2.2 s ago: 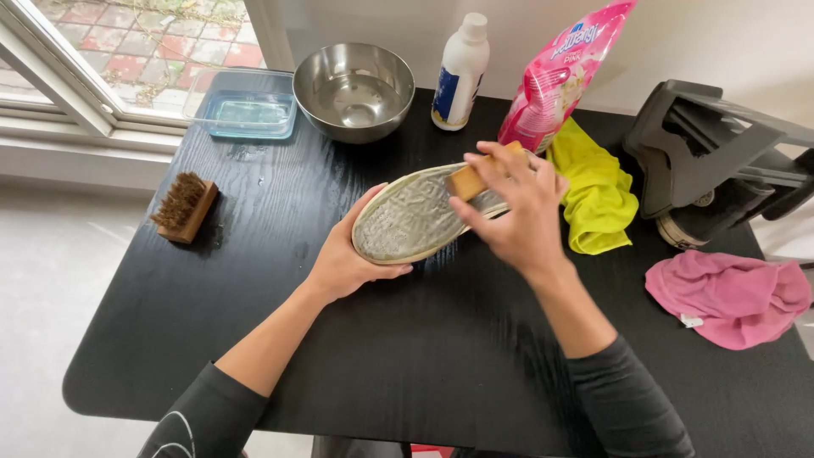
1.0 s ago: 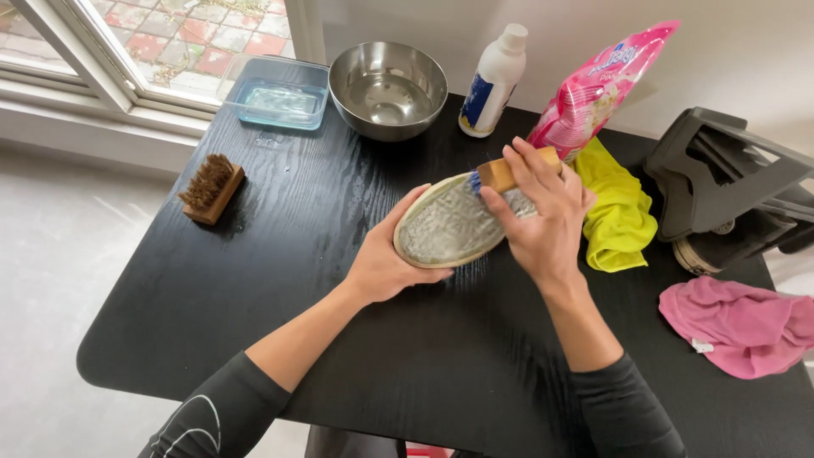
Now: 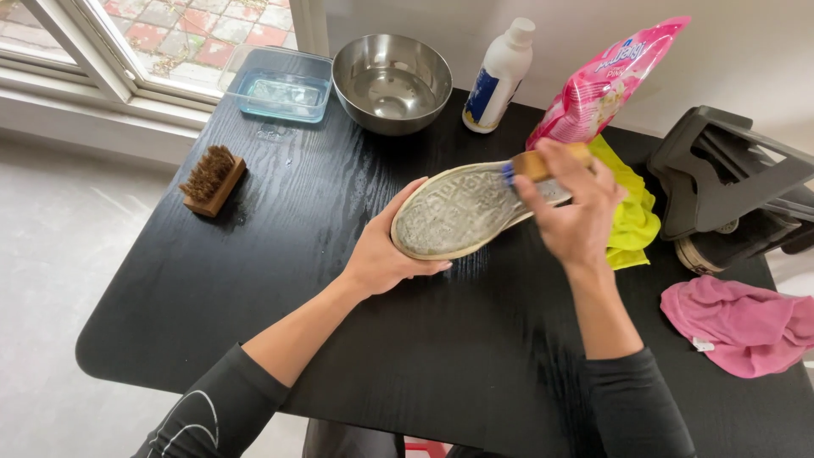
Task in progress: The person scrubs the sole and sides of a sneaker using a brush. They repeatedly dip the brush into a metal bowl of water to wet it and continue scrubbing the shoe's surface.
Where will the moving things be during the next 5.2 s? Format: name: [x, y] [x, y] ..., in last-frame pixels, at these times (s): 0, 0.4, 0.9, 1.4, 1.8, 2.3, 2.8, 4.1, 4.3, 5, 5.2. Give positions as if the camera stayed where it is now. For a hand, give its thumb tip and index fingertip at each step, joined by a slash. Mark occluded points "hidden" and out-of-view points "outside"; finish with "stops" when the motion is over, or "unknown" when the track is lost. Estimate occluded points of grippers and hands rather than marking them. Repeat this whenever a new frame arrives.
black high-top sneaker with off-white sole: [486, 204] [458, 210] [472, 199] [471, 188] [465, 181] [452, 181] [449, 182] [457, 182] [449, 177] [433, 171] [434, 173]
wooden brush with blue bristles: [544, 163] [501, 182] [523, 182] [546, 178] [534, 179] [489, 205] [498, 198] [583, 157] [555, 103] [386, 69] [390, 80]
left hand: [451, 266]/[428, 175] [448, 262]/[424, 175] [446, 260]/[422, 174] [441, 248]/[410, 174] [434, 236]/[406, 171] [426, 227]/[404, 185] [420, 222]/[401, 193] [406, 213]/[397, 190] [402, 212]/[388, 180] [395, 206]/[389, 163] [398, 206]/[392, 166]
right hand: [514, 181]/[539, 147] [468, 210]/[482, 179] [497, 199]/[511, 166] [522, 185]/[542, 158] [507, 197]/[538, 173] [460, 231]/[493, 202] [462, 222]/[493, 197] [611, 166]/[612, 147] [593, 91]/[563, 88] [367, 86]/[386, 60] [372, 96]/[395, 76]

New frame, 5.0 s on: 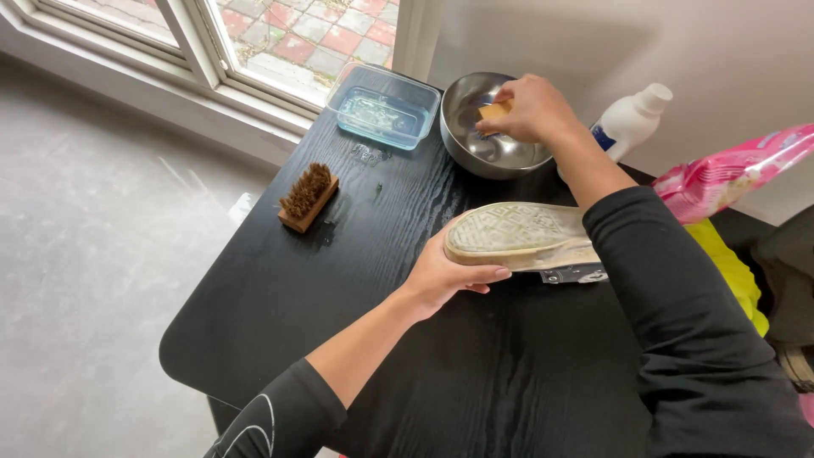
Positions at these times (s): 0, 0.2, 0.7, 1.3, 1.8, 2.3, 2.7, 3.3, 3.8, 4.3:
wooden brush with blue bristles: [496, 113] [496, 124] [509, 118] [501, 125] [496, 134] [492, 138] [492, 124] [512, 92] [520, 60] [513, 58]
right hand: [474, 128]/[496, 103] [475, 137]/[500, 120] [487, 112]/[508, 108] [480, 116]/[503, 109] [475, 141]/[500, 123] [473, 147]/[494, 129] [473, 136]/[493, 116] [500, 68]/[532, 58] [559, 21]/[529, 36] [548, 20]/[524, 32]

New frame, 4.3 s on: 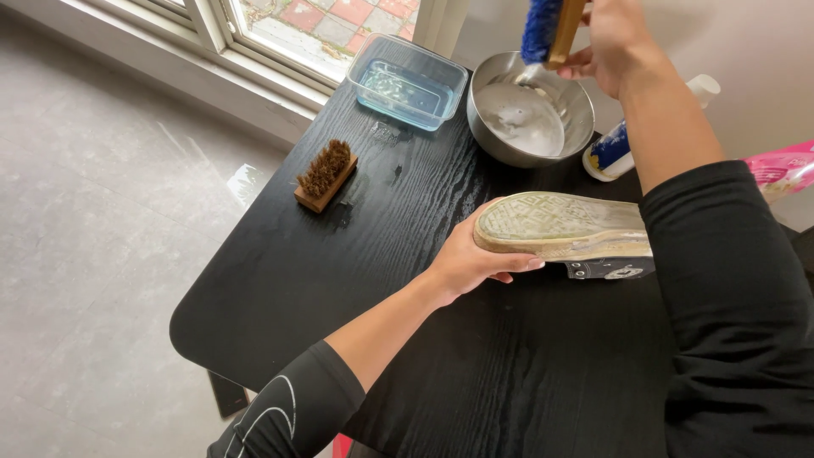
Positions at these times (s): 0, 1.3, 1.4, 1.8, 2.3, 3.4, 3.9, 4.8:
black high-top sneaker with off-white sole: [579, 233] [513, 228] [503, 227] [607, 225] [504, 224] [590, 238] [591, 234] [583, 237]
wooden brush with blue bristles: [551, 28] [420, 50] [407, 58] [405, 79] [418, 43] [601, 46] [644, 96] [639, 242]
left hand: [538, 264]/[529, 210] [533, 265]/[518, 208] [526, 262]/[518, 208] [523, 258]/[513, 229] [524, 259]/[518, 208] [542, 255]/[525, 220] [543, 246]/[522, 220] [549, 256]/[514, 229]
right hand: outside [395, 40]/[432, 33] [385, 48]/[421, 48] [383, 72]/[415, 70] [396, 24]/[430, 27] outside [709, 72]/[657, 68] [610, 256]/[653, 221]

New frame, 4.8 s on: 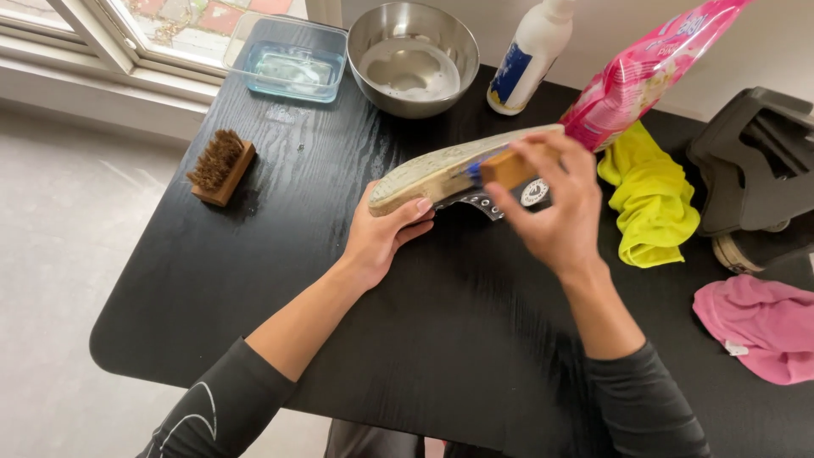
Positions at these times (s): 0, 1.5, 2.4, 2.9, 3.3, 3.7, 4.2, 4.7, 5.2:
black high-top sneaker with off-white sole: [464, 174] [481, 171] [467, 183] [470, 183] [472, 184] [472, 182] [470, 183] [458, 185] [468, 186]
wooden brush with blue bristles: [507, 167] [579, 134] [516, 151] [533, 151] [532, 153] [557, 149] [523, 153] [498, 165] [518, 164]
right hand: [486, 186]/[515, 143] [560, 137]/[596, 111] [494, 167]/[539, 158] [505, 165]/[549, 143] [506, 165]/[548, 142] [528, 158]/[570, 148] [499, 166]/[537, 152] [474, 184]/[508, 152] [491, 177]/[527, 149]

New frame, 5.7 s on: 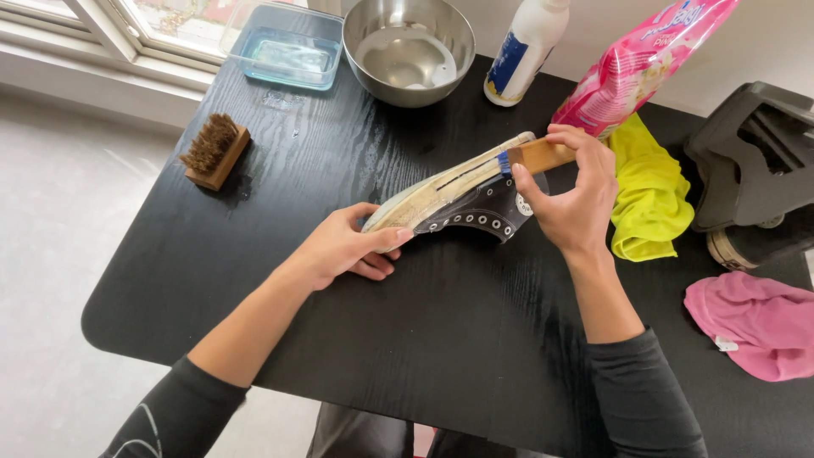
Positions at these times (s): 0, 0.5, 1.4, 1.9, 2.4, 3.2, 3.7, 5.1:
black high-top sneaker with off-white sole: [466, 195] [467, 183] [447, 197] [434, 200] [448, 195] stops
wooden brush with blue bristles: [537, 156] [542, 144] [489, 154] [454, 173] [493, 153] [479, 151] [469, 146] [465, 151]
left hand: [409, 236]/[391, 221] [433, 213]/[428, 197] [425, 219]/[423, 219] [419, 209]/[414, 212] [415, 204]/[416, 207] stops
right hand: [512, 164]/[548, 137] [514, 153]/[551, 126] [464, 175]/[488, 137] [435, 196]/[458, 155] [470, 170]/[499, 134] [456, 164]/[486, 132] [443, 159]/[470, 127] [445, 165]/[470, 133]

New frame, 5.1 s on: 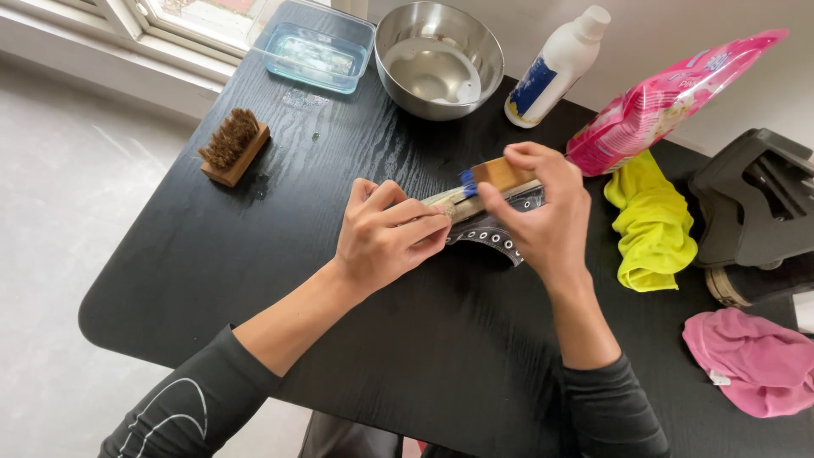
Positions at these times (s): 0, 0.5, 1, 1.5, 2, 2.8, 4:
black high-top sneaker with off-white sole: [478, 216] [473, 218] [464, 219] [464, 219] [475, 218] [476, 212] [492, 206]
wooden brush with blue bristles: [499, 174] [493, 178] [494, 187] [489, 185] [507, 176] [522, 176] [596, 159]
right hand: [478, 186]/[505, 156] [474, 192]/[495, 154] [472, 202]/[499, 165] [465, 200]/[493, 163] [483, 188]/[511, 155] [499, 185]/[531, 156] [576, 164]/[610, 141]

